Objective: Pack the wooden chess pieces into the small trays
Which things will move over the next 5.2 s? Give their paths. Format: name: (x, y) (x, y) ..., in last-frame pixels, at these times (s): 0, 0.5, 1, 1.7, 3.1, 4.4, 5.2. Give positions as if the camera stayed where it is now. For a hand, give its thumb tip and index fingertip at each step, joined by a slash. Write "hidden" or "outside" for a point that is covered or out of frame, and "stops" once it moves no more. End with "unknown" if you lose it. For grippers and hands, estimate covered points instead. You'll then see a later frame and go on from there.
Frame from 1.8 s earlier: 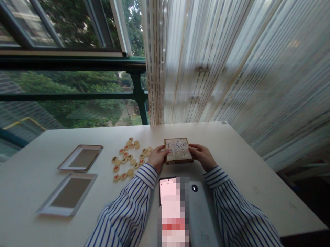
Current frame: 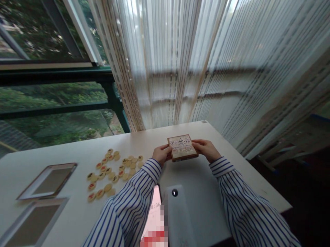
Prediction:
closed brown chess box with printed lid: (183, 148) (189, 146) (189, 142) (189, 143) (187, 143) (188, 142) (190, 141)
left hand: (173, 147)/(172, 145) (182, 146)/(179, 144) (183, 142)/(182, 141) (181, 142)/(177, 136) (188, 152)/(182, 139) (176, 147)/(173, 140) (137, 160)/(137, 152)
right hand: (192, 144)/(191, 142) (197, 142)/(197, 140) (197, 139)/(197, 137) (197, 139)/(195, 138) (194, 148)/(195, 138) (193, 147)/(192, 138) (158, 164)/(156, 153)

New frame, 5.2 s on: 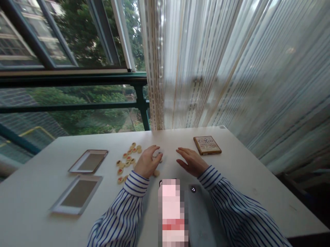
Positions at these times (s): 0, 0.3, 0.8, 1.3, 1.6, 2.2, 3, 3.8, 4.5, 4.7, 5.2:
white cardboard tray: (78, 194) (78, 194) (78, 194) (78, 194) (78, 194) (78, 194) (78, 194) (86, 192) (83, 192) (82, 190) (84, 184)
left hand: (161, 154)/(160, 147) (151, 156)/(151, 151) (147, 165)/(147, 159) (135, 172)/(135, 166) (123, 178)/(123, 171) (82, 196)/(82, 189) (51, 211)/(46, 207) (53, 208)/(57, 205) (48, 209)/(52, 205) (46, 208)/(49, 205) (45, 203)/(50, 200)
right hand: (178, 161)/(176, 151) (174, 162)/(171, 153) (171, 165)/(167, 158) (164, 165)/(160, 160) (154, 168)/(151, 164) (128, 173)/(128, 172) (102, 181)/(105, 176) (97, 184)/(104, 180) (99, 181)/(98, 180) (99, 179)/(98, 177) (101, 172)/(100, 171)

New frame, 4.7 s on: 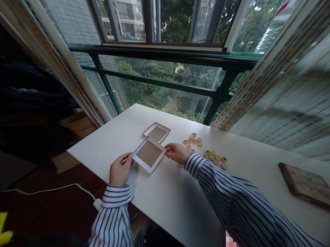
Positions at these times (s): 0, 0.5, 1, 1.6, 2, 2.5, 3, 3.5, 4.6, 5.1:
white cardboard tray: (150, 154) (154, 151) (164, 149) (181, 150) (193, 152) (208, 154) (224, 160) (239, 167) (255, 172) (256, 176)
left hand: (133, 155)/(133, 153) (135, 152)/(135, 151) (146, 150)/(145, 148) (164, 151)/(162, 148) (176, 152)/(173, 148) (191, 154)/(187, 149) (208, 159)/(201, 153) (222, 164)/(216, 160) (237, 171)/(230, 165) (240, 179)/(235, 171)
right hand: (165, 153)/(163, 150) (171, 149)/(168, 147) (181, 147)/(179, 145) (200, 150)/(196, 147) (214, 152)/(210, 149) (230, 156)/(227, 152) (250, 162)/(245, 158) (267, 169)/(262, 164) (283, 193)/(277, 176) (280, 195)/(276, 182)

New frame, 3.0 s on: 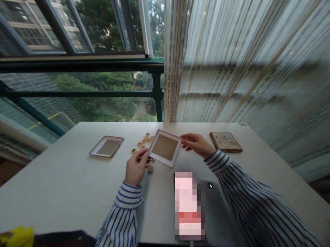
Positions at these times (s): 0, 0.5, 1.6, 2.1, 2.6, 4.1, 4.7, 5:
white cardboard tray: (165, 148) (177, 148) (189, 147) (192, 150) stops
left hand: (150, 152)/(148, 149) (162, 151)/(161, 150) (177, 152)/(175, 149) (181, 158)/(179, 152) (182, 160)/(181, 154) (184, 162)/(185, 158) stops
right hand: (181, 142)/(179, 139) (193, 142)/(191, 139) (204, 155)/(202, 144) (206, 157)/(205, 148) (206, 158)/(204, 148) (205, 164)/(202, 153) stops

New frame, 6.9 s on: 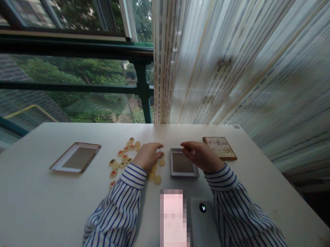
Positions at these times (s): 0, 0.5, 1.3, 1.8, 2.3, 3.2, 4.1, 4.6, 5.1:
round wooden chess piece with black character: (162, 155) (162, 155) (163, 155) (162, 154) (164, 147) (179, 156) (181, 157) (182, 160) (183, 160)
left hand: (162, 152)/(163, 147) (162, 156)/(164, 153) (163, 155)/(164, 153) (163, 155)/(163, 152) (164, 151)/(164, 145) (179, 161)/(184, 154) (180, 161)/(182, 157) (182, 163)/(184, 160) (182, 163)/(184, 157)
right hand: (184, 150)/(180, 147) (182, 154)/(178, 151) (182, 154)/(178, 151) (182, 154)/(178, 150) (181, 155)/(178, 151) (183, 158)/(181, 157) (184, 160)/(181, 156) (184, 160)/(183, 160) (187, 158)/(184, 158)

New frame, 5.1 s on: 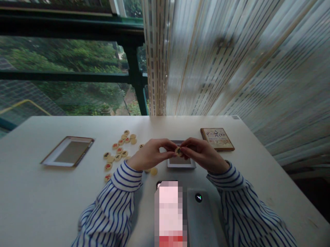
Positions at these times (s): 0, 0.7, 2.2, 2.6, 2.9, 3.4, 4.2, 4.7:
round wooden chess piece with black character: (178, 152) (179, 151) (186, 150) (191, 155) (190, 158) (189, 160) stops
left hand: (177, 154)/(180, 149) (177, 155)/(180, 149) (169, 149)/(170, 146) (169, 151)/(169, 146) (170, 152)/(169, 147) stops
right hand: (182, 150)/(180, 150) (183, 157)/(180, 150) (189, 154)/(186, 151) (193, 155)/(192, 154) (192, 159)/(190, 158) (190, 162)/(190, 161) stops

